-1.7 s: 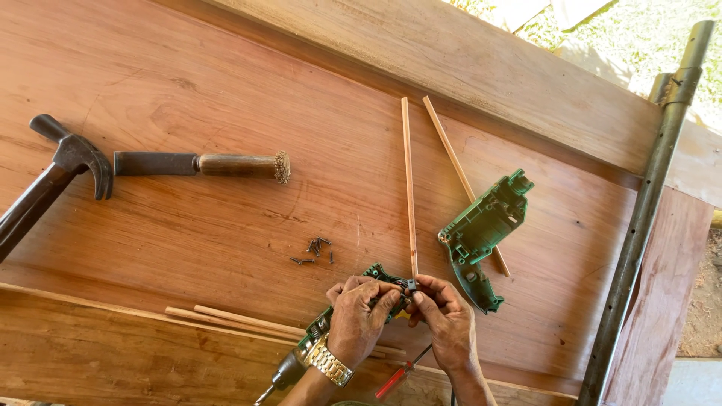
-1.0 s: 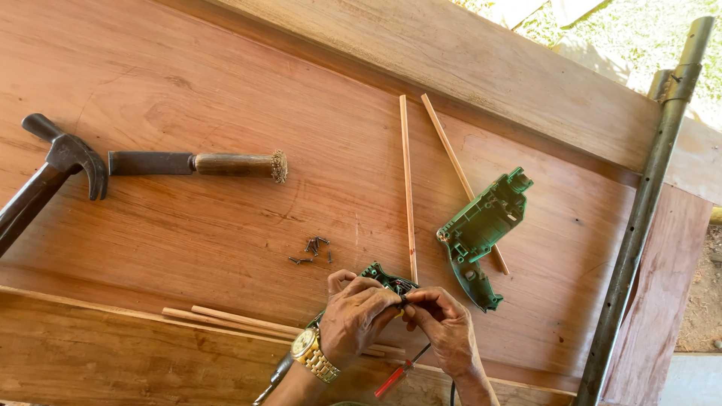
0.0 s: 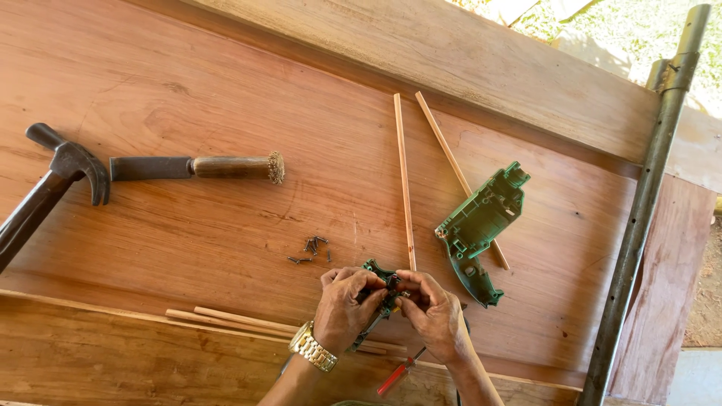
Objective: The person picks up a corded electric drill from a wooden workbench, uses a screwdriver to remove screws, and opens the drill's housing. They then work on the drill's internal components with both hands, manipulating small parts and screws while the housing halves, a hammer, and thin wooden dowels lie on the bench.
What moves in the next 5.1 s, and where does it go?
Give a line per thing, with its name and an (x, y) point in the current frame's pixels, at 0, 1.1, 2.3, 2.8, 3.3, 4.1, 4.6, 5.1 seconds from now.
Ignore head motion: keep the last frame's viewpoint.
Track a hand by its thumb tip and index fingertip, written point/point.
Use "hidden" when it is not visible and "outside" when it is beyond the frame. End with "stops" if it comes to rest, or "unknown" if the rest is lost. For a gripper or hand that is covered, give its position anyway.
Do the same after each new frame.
opened green corded drill: (375, 304) (375, 311) (368, 319) (363, 314) (364, 306) stops
left hand: (385, 294)/(381, 288) (382, 281)/(381, 270) (384, 289)/(381, 272) (381, 296)/(376, 278) (376, 308)/(373, 288) (356, 293)/(353, 266) (366, 282)/(359, 270) (360, 278)/(350, 272)
right hand: (398, 299)/(397, 274) (396, 286)/(399, 274) (393, 290)/(394, 286) (396, 291)/(394, 290) (389, 305)/(389, 299) (402, 308)/(401, 302) stops

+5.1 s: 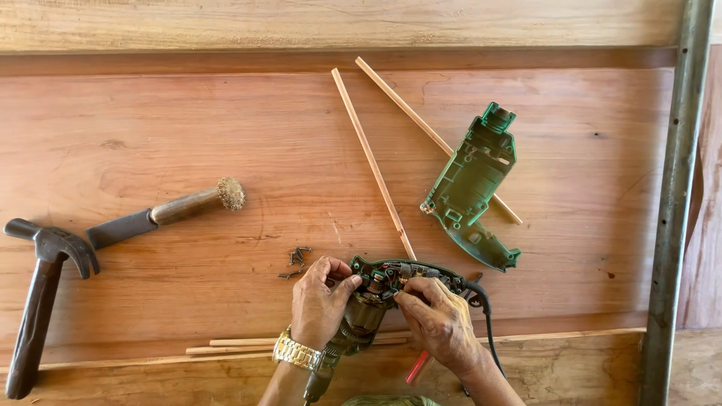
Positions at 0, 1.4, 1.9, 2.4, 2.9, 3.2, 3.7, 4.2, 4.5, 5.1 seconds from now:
opened green corded drill: (368, 309) (364, 296) (368, 293) (371, 304) (385, 298) (386, 294) (367, 304) stops
left hand: (356, 278)/(346, 274) (379, 316)/(377, 295) (381, 315)/(379, 307) (373, 335)/(348, 280) (383, 322)/(392, 293) (381, 312)/(383, 302) (367, 333)/(353, 310) stops
right hand: (402, 305)/(397, 295) (400, 303)/(396, 297) (397, 308)/(395, 293) (396, 311)/(399, 292) (420, 301)/(421, 286) (413, 304)/(414, 288) (397, 304)/(397, 293) (389, 303)/(387, 289) stops

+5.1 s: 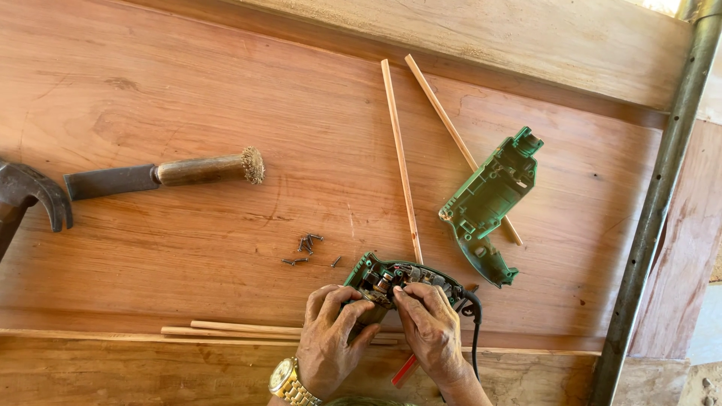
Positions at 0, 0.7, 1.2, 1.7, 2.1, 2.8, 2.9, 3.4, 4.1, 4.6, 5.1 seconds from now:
opened green corded drill: (378, 295) (379, 294) (379, 296) (364, 298) (364, 300) (367, 296) stops
left hand: (374, 329)/(369, 302) (375, 327)/(371, 301) (374, 327)/(369, 295) (310, 362)/(289, 319) (292, 360)/(280, 321) (293, 334)/(285, 299) (295, 336)/(284, 299) (292, 339)/(283, 288) (293, 338)/(287, 299) (299, 344)/(281, 283) (299, 341)/(285, 296)
right hand: (398, 300)/(396, 287) (401, 310)/(394, 285) (403, 299)/(412, 284) (398, 286)/(423, 255) (402, 294)/(414, 266) stops

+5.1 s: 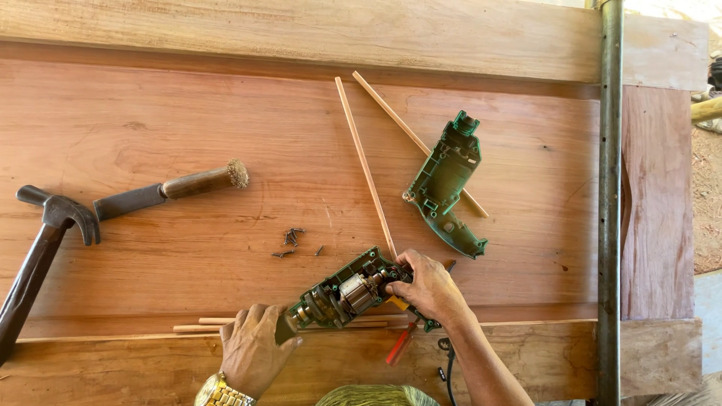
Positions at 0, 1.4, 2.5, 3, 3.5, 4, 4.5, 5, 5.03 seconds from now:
left hand: (299, 343)/(284, 304) (286, 330)/(279, 302) (284, 325)/(282, 311) (286, 326)/(286, 312) (288, 327)/(286, 310) (348, 322)/(329, 278) (375, 310)/(355, 279) stops
right hand: (389, 288)/(401, 264) (389, 288)/(401, 265) (389, 287)/(401, 264) (389, 288)/(401, 265) (380, 276)/(403, 264) (377, 277)/(402, 266) (382, 284)/(402, 268) stops

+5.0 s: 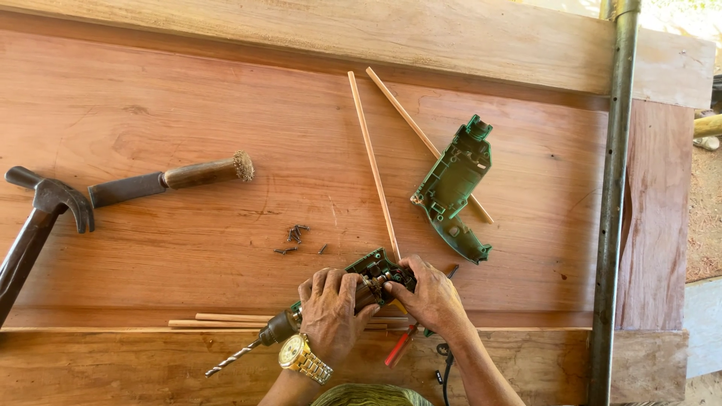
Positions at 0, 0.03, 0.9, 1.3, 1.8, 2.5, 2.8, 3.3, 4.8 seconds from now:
thin wooden dowel: (375, 166) (375, 166) (382, 163) (392, 160) stops
left hand: (375, 309)/(357, 276) (375, 309)/(357, 277) (375, 311)/(370, 267) (375, 308)/(364, 267) (376, 308)/(364, 268) (376, 305)/(377, 285) (375, 306)/(377, 288) (383, 302)/(385, 289) (364, 269)/(364, 268)
right hand: (385, 285)/(403, 267) (386, 285)/(403, 267) (396, 302)/(404, 288) (391, 297)/(400, 287) (392, 300)/(402, 290) (402, 307)/(411, 297) (398, 304)/(408, 295) (396, 303)/(404, 294) (392, 298)/(400, 289)

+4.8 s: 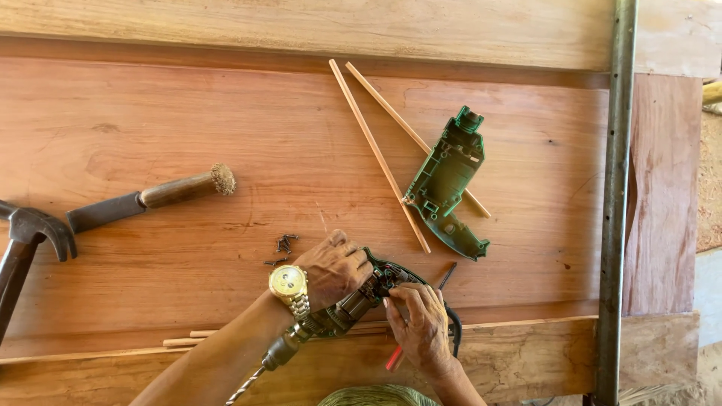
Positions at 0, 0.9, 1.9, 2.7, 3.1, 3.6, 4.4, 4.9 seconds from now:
opened green corded drill: (361, 298) (364, 295) (366, 289) (368, 288) stops
left hand: (357, 272)/(357, 271) (367, 286)/(368, 274) (370, 288)/(370, 277) (370, 293)/(369, 280) (372, 294)/(364, 283) (372, 294)/(366, 283) (372, 293)/(368, 279) (371, 293)/(367, 275)
right hand: (387, 301)/(395, 292) (392, 295)/(395, 284) (387, 286)/(390, 286) (390, 288)/(391, 292) (390, 296)/(393, 292) (395, 292)/(398, 292) (389, 293)/(393, 293) (396, 293)/(399, 292)

